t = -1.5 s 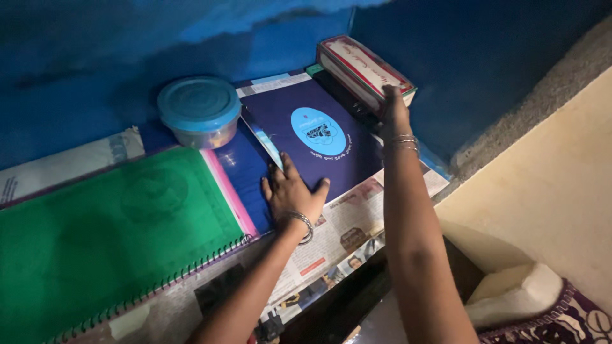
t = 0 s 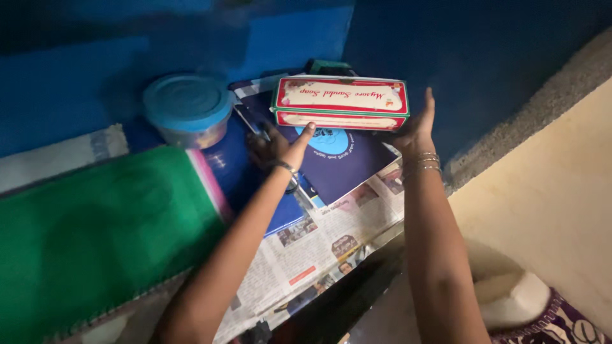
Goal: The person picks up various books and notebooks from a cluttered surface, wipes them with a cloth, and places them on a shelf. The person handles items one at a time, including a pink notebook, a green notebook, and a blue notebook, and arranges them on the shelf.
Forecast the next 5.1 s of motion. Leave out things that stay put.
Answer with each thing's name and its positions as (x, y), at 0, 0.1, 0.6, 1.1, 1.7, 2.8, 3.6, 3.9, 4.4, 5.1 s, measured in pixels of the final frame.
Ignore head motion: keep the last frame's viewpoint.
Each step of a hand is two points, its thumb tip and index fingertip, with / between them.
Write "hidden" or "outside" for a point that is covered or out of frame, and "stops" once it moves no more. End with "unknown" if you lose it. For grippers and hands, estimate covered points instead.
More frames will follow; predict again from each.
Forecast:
red and green soap box: (340, 102) (339, 102) (330, 91) (345, 113) (326, 116) (341, 122) (349, 110) (354, 97) (378, 60) (379, 61)
purple notebook with light blue circle: (320, 148) (321, 145) (323, 134) (336, 148) (311, 134) (306, 120) (316, 125) (327, 126) (335, 131) (335, 131)
black and green 'Be the Change' book: (331, 70) (331, 70) (344, 49) (383, 89) (378, 97) (368, 92) (370, 79) stops
left hand: (314, 128)/(264, 118) (312, 124)/(261, 113) (312, 133)/(260, 106) (322, 128)/(283, 107) (317, 120)/(286, 120) (341, 140)/(312, 116) (347, 154)/(326, 122) (352, 158)/(333, 131) stops
right hand: (429, 91)/(389, 99) (417, 91)/(383, 97) (396, 98)/(389, 98) (414, 119)/(430, 121) (393, 117)/(400, 116) (382, 121)/(393, 107) (434, 96)/(416, 90) (379, 159)/(397, 128) (403, 114)/(385, 89) (384, 116)/(384, 81)

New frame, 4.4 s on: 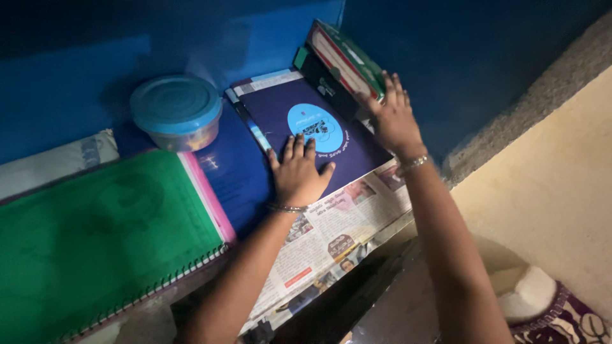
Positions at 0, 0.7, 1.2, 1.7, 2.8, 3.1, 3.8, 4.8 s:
round plastic container with blue lid: (177, 113) (177, 113) (177, 113) (121, 132) (283, 79) (283, 79) (283, 79) hidden
left hand: (330, 165)/(309, 139) (332, 166)/(309, 140) (332, 166)/(307, 139) (234, 140)/(185, 103) (296, 141)/(272, 95) (311, 267)/(301, 219) outside outside
right hand: (378, 114)/(357, 91) (360, 117)/(356, 83) (343, 121)/(350, 79) (316, 182)/(319, 154) (331, 184)/(332, 167) (346, 240)/(348, 219) outside outside

